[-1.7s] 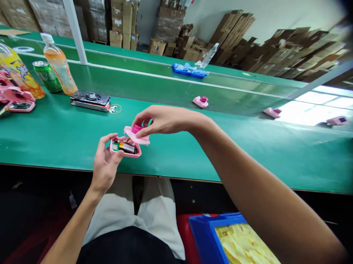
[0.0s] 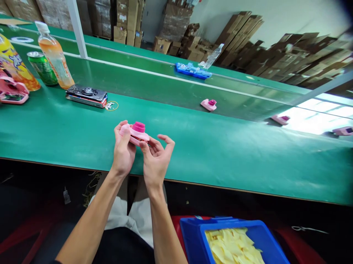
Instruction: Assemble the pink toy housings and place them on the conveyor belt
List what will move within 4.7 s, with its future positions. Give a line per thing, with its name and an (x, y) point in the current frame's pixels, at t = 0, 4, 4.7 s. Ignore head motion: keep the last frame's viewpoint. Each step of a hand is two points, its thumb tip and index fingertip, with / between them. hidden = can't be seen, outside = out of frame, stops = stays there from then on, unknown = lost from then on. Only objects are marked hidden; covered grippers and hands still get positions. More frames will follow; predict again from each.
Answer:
pink toy camera housing: (136, 134) (241, 100) (241, 100)
pink toy camera housing: hidden (51, 115) (59, 124)
small silver battery: hidden (26, 130) (79, 139)
yellow adhesive backing paper: hidden (26, 130) (81, 138)
left hand: (128, 125)/(127, 123) (66, 147)/(62, 138) (53, 141)/(53, 134)
right hand: (142, 139)/(149, 134) (163, 101)/(161, 102) (79, 119)/(80, 122)

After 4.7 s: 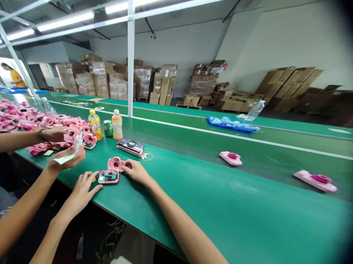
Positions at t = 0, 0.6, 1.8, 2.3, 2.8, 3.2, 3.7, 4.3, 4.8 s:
pink toy camera housing: (111, 172) (199, 216) (183, 216) (179, 219) (184, 220) (179, 217) (177, 216) (179, 217) (184, 218)
small silver battery: (128, 193) (165, 213) (161, 203) (164, 200) (178, 214) (178, 220) (178, 226) (177, 229) (183, 230)
yellow adhesive backing paper: (129, 192) (168, 211) (161, 205) hidden hidden hidden hidden hidden hidden
left hand: (100, 182)/(101, 175) (171, 214)/(171, 212) (166, 209)/(167, 202) (163, 207)/(162, 195) (174, 225)/(175, 196) (179, 233)/(181, 199) (172, 221)/(175, 224) (172, 244)/(181, 228) (170, 240)/(185, 236)
right hand: (121, 167)/(121, 169) (169, 211)/(160, 205) (168, 214)/(163, 214) unknown

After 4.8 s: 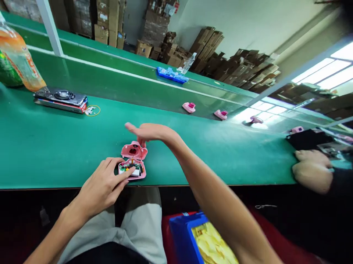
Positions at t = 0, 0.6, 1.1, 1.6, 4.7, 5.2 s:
pink toy camera housing: (133, 161) (121, 155) (117, 141) (127, 141) (216, 104) (214, 110)
left hand: (124, 180)/(136, 172) (98, 151)/(107, 134) (92, 136)/(113, 127) (107, 136)/(117, 127) unknown
right hand: (121, 137)/(138, 151) (118, 157)/(106, 150) (119, 137)/(126, 131) (126, 147)/(128, 140) (212, 109)/(216, 107) unknown

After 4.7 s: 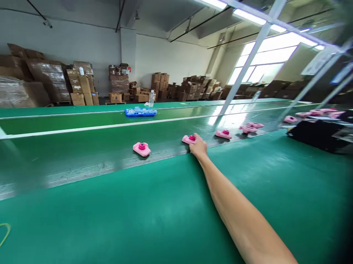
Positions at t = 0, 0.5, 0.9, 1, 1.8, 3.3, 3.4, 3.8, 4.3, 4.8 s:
pink toy camera housing: (190, 139) (195, 152) (199, 164) stops

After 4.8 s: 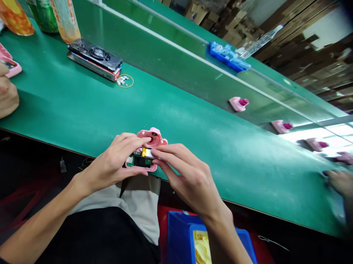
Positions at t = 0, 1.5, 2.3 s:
pink toy camera housing: (147, 150) (145, 146) (141, 128)
left hand: (147, 166)/(152, 142) (133, 162)/(146, 154) (117, 113)/(135, 97)
right hand: (158, 160)/(147, 155) (140, 121)/(157, 137) (143, 125)/(134, 110)

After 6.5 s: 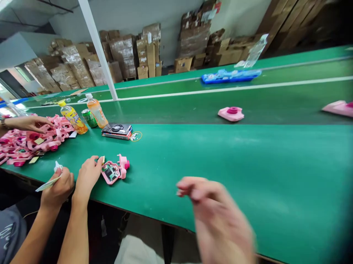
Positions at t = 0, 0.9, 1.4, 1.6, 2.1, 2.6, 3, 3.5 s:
pink toy camera housing: (115, 170) (147, 177) (147, 181) (149, 178) (150, 183) (151, 179) (150, 178) (153, 178)
small silver battery: (101, 160) (131, 174) (134, 179) (133, 177) (135, 178) (148, 191) (149, 194) (156, 187)
yellow adhesive backing paper: (101, 160) (131, 173) (134, 179) (133, 180) hidden hidden hidden hidden
left hand: (66, 170)/(66, 183) (132, 173)/(135, 170) (136, 177)/(136, 172) (137, 176)/(136, 169) (132, 173)/(136, 167) (148, 194)/(150, 173) (152, 200)/(153, 174) (145, 182)/(150, 181)
right hand: (176, 182)/(164, 186) (138, 173)/(132, 174) (138, 171)/(135, 176) (141, 176)/(135, 180) unknown

